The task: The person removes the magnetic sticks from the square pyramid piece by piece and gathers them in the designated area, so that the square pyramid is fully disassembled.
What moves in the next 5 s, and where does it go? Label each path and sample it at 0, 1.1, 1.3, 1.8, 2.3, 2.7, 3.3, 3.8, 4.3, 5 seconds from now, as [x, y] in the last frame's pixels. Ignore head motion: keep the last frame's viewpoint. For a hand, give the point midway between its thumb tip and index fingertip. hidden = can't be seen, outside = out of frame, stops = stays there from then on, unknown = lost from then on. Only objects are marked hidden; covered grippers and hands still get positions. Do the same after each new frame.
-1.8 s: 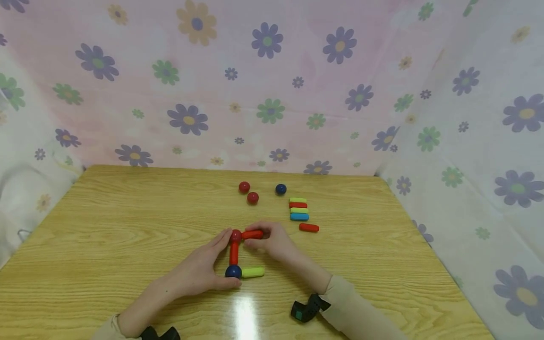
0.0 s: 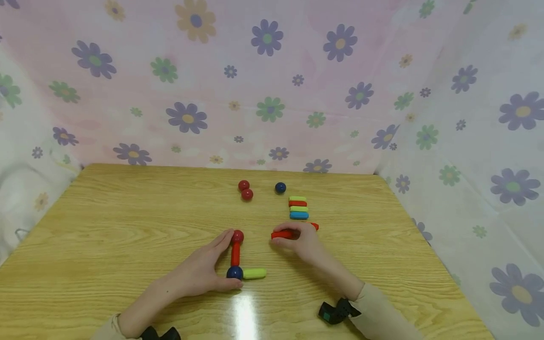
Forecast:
red magnetic stick: [282, 234] [301, 233] [301, 233] [302, 231] stops
right hand: [277, 237] [306, 236] [306, 236] [307, 234] [312, 232] [312, 232] [310, 229] [263, 255] [250, 275] [247, 275]

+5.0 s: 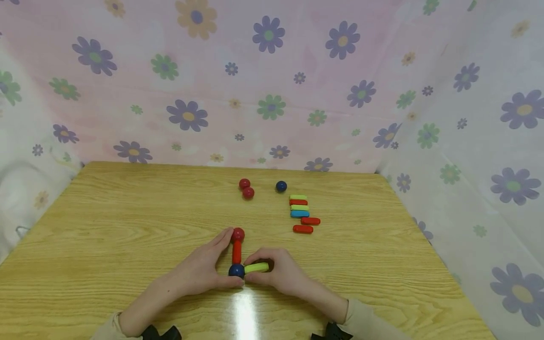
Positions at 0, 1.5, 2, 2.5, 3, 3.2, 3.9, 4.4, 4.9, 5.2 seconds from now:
yellow-green magnetic stick: [257, 267] [283, 249] [302, 239] [302, 240] [302, 237] stops
right hand: [248, 273] [276, 253] [298, 242] [301, 241] [303, 240] [304, 239] [307, 237] [307, 235] [259, 236] [240, 236]

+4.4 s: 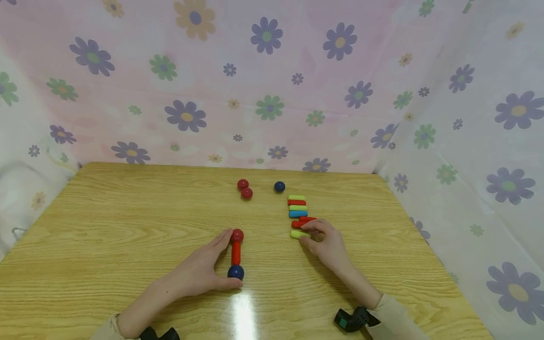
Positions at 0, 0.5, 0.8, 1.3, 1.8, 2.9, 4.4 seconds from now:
red magnetic ball: [237, 235] [237, 235] [238, 235] [256, 242] [270, 252] [268, 256] [265, 198]
red magnetic stick: [236, 253] [236, 253] [236, 253] [246, 258] stops
dark blue magnetic ball: [235, 273] [235, 273] [235, 273] [236, 273] [233, 259] stops
right hand: [305, 235] [257, 236] [239, 236] [253, 243] [266, 257] [264, 262] [267, 198]

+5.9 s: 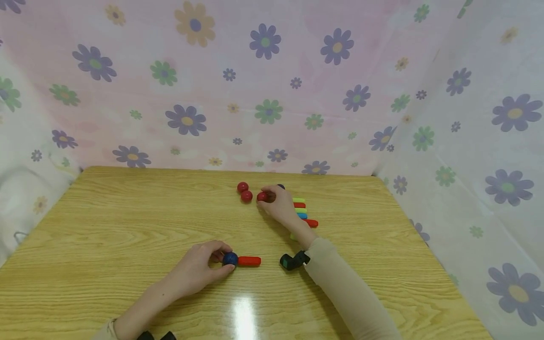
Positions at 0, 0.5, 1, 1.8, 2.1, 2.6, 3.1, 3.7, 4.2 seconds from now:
red magnetic stick: [249, 261] [249, 261] [248, 260] [251, 260] [251, 260] [252, 261] [271, 251] [288, 245] [288, 245]
dark blue magnetic ball: [230, 260] [230, 260] [230, 259] [233, 260] [232, 260] [231, 263] [232, 247] [231, 218] [231, 215]
left hand: [239, 262] [239, 262] [239, 262] [241, 263] [241, 263] [243, 266] [241, 248] [238, 218] [238, 213]
right hand: [264, 196] [270, 200] [252, 251] [242, 266] [242, 266] [244, 267] [265, 255] [281, 249] [282, 248]

